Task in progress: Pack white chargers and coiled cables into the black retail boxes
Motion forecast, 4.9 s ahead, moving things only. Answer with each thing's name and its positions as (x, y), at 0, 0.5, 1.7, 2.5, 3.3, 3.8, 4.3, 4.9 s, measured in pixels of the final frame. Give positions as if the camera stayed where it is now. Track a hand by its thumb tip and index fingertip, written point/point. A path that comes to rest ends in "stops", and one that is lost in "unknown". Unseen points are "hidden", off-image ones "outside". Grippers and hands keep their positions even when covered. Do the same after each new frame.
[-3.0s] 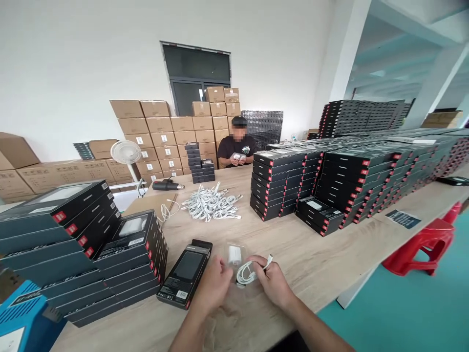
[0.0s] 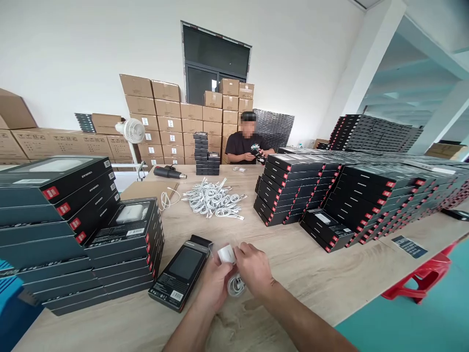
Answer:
coiled white cable: (235, 286) (236, 286) (242, 306) (235, 237) (240, 250) hidden hidden hidden
clear plastic tray with white charger: (230, 266) (230, 268) (243, 282) (248, 229) (252, 236) (222, 242) (228, 273) (229, 272)
black retail box: (182, 271) (182, 271) (182, 271) (218, 254) (239, 261) (229, 264) (231, 269) (233, 271)
left hand: (238, 263)/(235, 250) (231, 266)/(230, 250) (234, 265)/(233, 248) (221, 264)/(219, 226) (239, 268)/(233, 226) (216, 256)/(190, 229) (214, 265)/(218, 248) (210, 262)/(212, 254)
right hand: (241, 256)/(237, 256) (244, 259)/(232, 252) (252, 256)/(247, 243) (263, 229)/(268, 221) (258, 252)/(249, 240) (238, 230)/(226, 228) (243, 231)/(243, 233) (241, 257)/(241, 247)

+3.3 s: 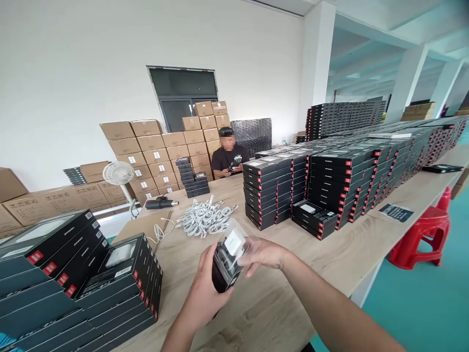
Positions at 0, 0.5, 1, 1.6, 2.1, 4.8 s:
clear plastic tray with white charger: (232, 247) (208, 261) (217, 290) (216, 288) (216, 287) hidden
black retail box: (223, 275) (212, 280) (215, 284) (216, 286) (215, 287) hidden
left hand: (229, 282)/(217, 242) (203, 276)/(176, 257) (204, 285)/(205, 268) (199, 283)/(199, 276) (199, 280)/(207, 277) (223, 263)/(230, 265)
right hand: (238, 262)/(232, 252) (220, 246)/(210, 247) (224, 245)/(226, 247) (226, 270)/(224, 262) (226, 270)/(221, 272) (238, 332)/(230, 297)

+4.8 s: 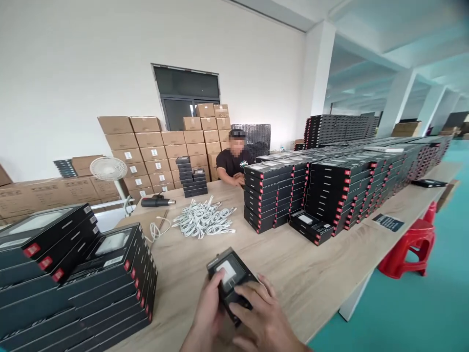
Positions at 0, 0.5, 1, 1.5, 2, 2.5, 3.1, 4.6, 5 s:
black retail box: (234, 284) (216, 290) (222, 301) (204, 295) (189, 288) (180, 286) stops
clear plastic tray with white charger: (229, 277) hidden hidden hidden (245, 245) (218, 297) (226, 303) stops
coiled white cable: hidden hidden hidden hidden hidden hidden (236, 220) (218, 255) (215, 254)
left hand: (224, 264)/(230, 266) (230, 276)/(202, 250) (226, 311)/(234, 271) (219, 294)/(217, 264) (208, 282)/(192, 259) (223, 284)/(230, 267) (219, 271)/(221, 263) (220, 260)/(222, 265) (212, 262)/(214, 272)
right hand: (238, 336)/(231, 298) (219, 324)/(214, 301) (236, 296)/(223, 274) (233, 278)/(224, 283) (256, 231)/(255, 235) (231, 239)/(230, 235) (239, 211)/(242, 213) (222, 246)/(223, 247) (224, 243)/(224, 250)

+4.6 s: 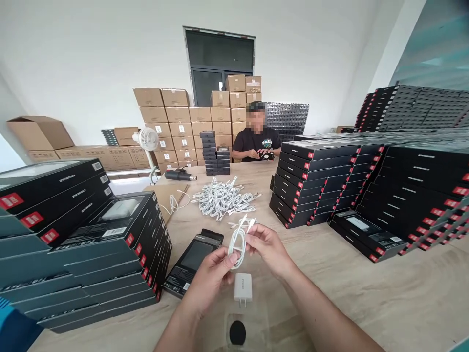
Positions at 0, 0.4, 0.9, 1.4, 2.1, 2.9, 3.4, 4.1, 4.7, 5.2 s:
clear plastic tray with white charger: (241, 301) (241, 301) (241, 301) (241, 301) (241, 301) (241, 301) (241, 301) (242, 301) (243, 268) (236, 250)
coiled white cable: (237, 244) (235, 242) (232, 244) (229, 247) (226, 251) (224, 253) (218, 243) (255, 244) (250, 243) (274, 278)
left hand: (240, 252)/(241, 257) (230, 253)/(231, 265) (221, 245)/(224, 262) (229, 248)/(231, 266) (231, 256)/(223, 265) (231, 261)/(227, 258) (219, 244)/(220, 254) (233, 303)/(225, 301) (231, 265)/(234, 275) (239, 257)/(230, 254)
right hand: (244, 235)/(245, 235) (247, 231)/(246, 239) (239, 248)/(236, 255) (245, 241)/(239, 241) (241, 248)/(243, 251) (230, 246)/(233, 255) (245, 234)/(246, 224) (255, 226)/(257, 232) (253, 229)/(255, 232) (254, 260)/(262, 269)

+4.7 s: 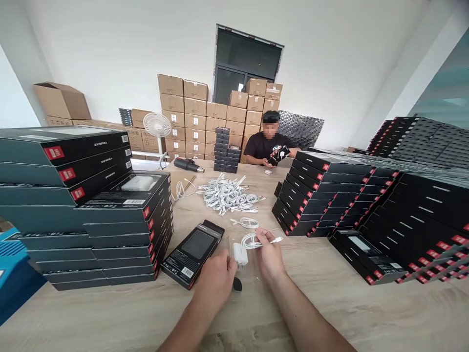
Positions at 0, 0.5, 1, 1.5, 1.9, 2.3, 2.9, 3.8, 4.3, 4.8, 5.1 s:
clear plastic tray with white charger: (240, 264) (236, 245) (230, 239) (228, 243) (230, 241) (225, 234) (227, 238) (226, 243) (215, 236) (226, 244) (235, 246)
coiled white cable: (251, 242) (271, 279) (246, 250) (263, 277) (242, 252) (238, 246) (236, 254) (231, 259) (226, 250) (234, 262) (243, 264)
left hand: (230, 258)/(231, 268) (241, 252)/(231, 248) (239, 248)/(230, 238) (236, 242)/(230, 239) (237, 245)/(232, 238) (231, 244)/(217, 229) (231, 246)/(215, 226) (229, 250)/(227, 231) (224, 243)/(216, 222) (232, 244)/(229, 228) (238, 247)/(236, 226)
right hand: (257, 228)/(257, 232) (253, 257)/(260, 268) (243, 255)/(244, 250) (247, 250)/(250, 256) (248, 232)/(246, 236) (256, 232)/(244, 229) (240, 248)/(236, 234) (233, 266)/(230, 248) (241, 239)/(241, 242) (247, 234)/(245, 224) (248, 233)/(242, 224)

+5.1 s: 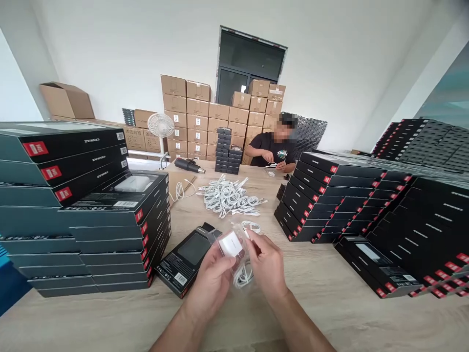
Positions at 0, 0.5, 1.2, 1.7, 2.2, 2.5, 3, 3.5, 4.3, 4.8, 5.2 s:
black retail box: (187, 258) (187, 258) (187, 258) (187, 258) (187, 258) (187, 258) (187, 258) (187, 258) (196, 250) (219, 292) (218, 269)
clear plastic tray with white charger: (234, 253) (222, 263) (223, 261) (224, 260) (220, 257) (219, 257) (220, 260) (225, 271) (252, 238) (258, 223) (253, 230)
coiled white cable: (243, 274) (230, 285) (230, 279) (230, 277) (225, 273) (223, 276) (225, 282) (226, 297) (244, 252) (244, 230) (240, 240)
left hand: (239, 255)/(236, 231) (227, 266)/(228, 244) (220, 260)/(224, 231) (224, 261)/(223, 231) (223, 258)/(220, 230) (222, 260)/(221, 232) (216, 263)/(227, 240) (218, 268)/(233, 248) (226, 248)/(215, 219) (230, 304)/(232, 251) (224, 280)/(227, 233)
right hand: (250, 239)/(243, 228) (239, 250)/(231, 246) (243, 253)/(231, 236) (241, 253)/(231, 236) (240, 254)/(228, 235) (236, 254)/(229, 232) unknown

